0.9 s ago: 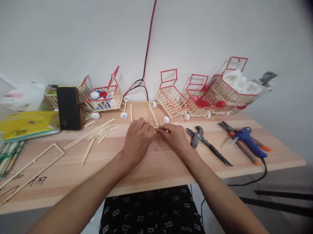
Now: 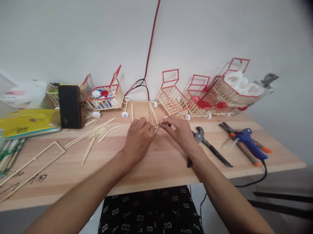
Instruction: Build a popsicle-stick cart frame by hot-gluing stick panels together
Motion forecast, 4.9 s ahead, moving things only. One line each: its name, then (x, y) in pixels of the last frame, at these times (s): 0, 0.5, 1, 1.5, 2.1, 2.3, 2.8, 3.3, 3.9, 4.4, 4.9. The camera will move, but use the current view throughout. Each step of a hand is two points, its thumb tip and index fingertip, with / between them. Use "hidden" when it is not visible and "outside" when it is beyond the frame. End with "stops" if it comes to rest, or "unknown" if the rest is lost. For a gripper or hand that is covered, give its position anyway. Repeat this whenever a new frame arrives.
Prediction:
left hand: (151, 129)/(150, 134) (151, 129)/(150, 134) (132, 120)/(135, 114) (136, 129)/(137, 131) stops
right hand: (161, 125)/(160, 127) (161, 125)/(160, 127) (161, 124)/(161, 126) (161, 125)/(161, 126) (160, 125)/(162, 127) (161, 125)/(161, 127) (160, 125)/(154, 124) (159, 125)/(153, 124) (159, 125)/(154, 126) stops

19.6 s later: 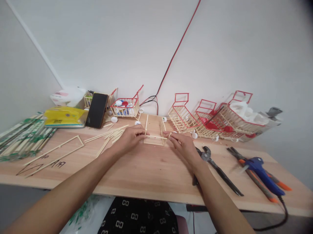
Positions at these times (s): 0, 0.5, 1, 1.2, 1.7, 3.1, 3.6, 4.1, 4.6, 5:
wooden stick cart frame: (155, 132) (154, 132) (155, 132) (155, 132) (155, 133) (184, 131) (201, 129) (203, 133) (197, 135) (196, 138)
short wooden stick: (169, 135) (170, 136) (170, 137) (170, 137) (168, 141) (221, 138) (240, 138) (236, 139) (231, 139) (228, 140)
left hand: (147, 136)/(149, 137) (147, 135)/(149, 137) (147, 135)/(149, 136) (147, 135)/(149, 136) (145, 139)/(146, 139) (160, 144)/(163, 136) (183, 151)/(178, 140) (203, 158)/(196, 157) (199, 157)/(195, 160) (199, 160)/(193, 168)
right hand: (169, 137)/(164, 137) (169, 137)/(163, 137) (170, 139)/(164, 139) (170, 139)/(164, 139) (168, 143)/(163, 143) (218, 142)/(208, 140) (240, 141)/(224, 136) (234, 143)/(221, 137) (231, 144)/(216, 138) (227, 145)/(213, 142)

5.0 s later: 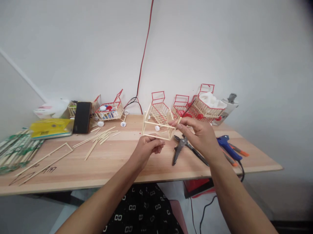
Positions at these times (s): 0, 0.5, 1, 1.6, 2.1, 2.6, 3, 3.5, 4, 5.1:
wooden stick cart frame: (158, 125) (159, 122) (171, 121) (166, 125) (157, 130) (142, 132) (142, 136) (140, 138) (140, 136) (141, 134)
short wooden stick: (179, 122) (183, 121) (196, 121) (187, 127) (173, 127) hidden hidden hidden hidden hidden
left hand: (165, 141)/(162, 148) (159, 140)/(158, 147) (114, 136)/(117, 132) (140, 142)/(144, 136) unknown
right hand: (177, 125)/(171, 125) (182, 124)/(178, 126) (193, 123)/(189, 125) (184, 130)/(183, 134) (168, 138)/(167, 140) (141, 139)/(142, 142) (130, 142)/(132, 144) (154, 128)/(152, 127) (154, 132)/(156, 137) (151, 124)/(148, 122)

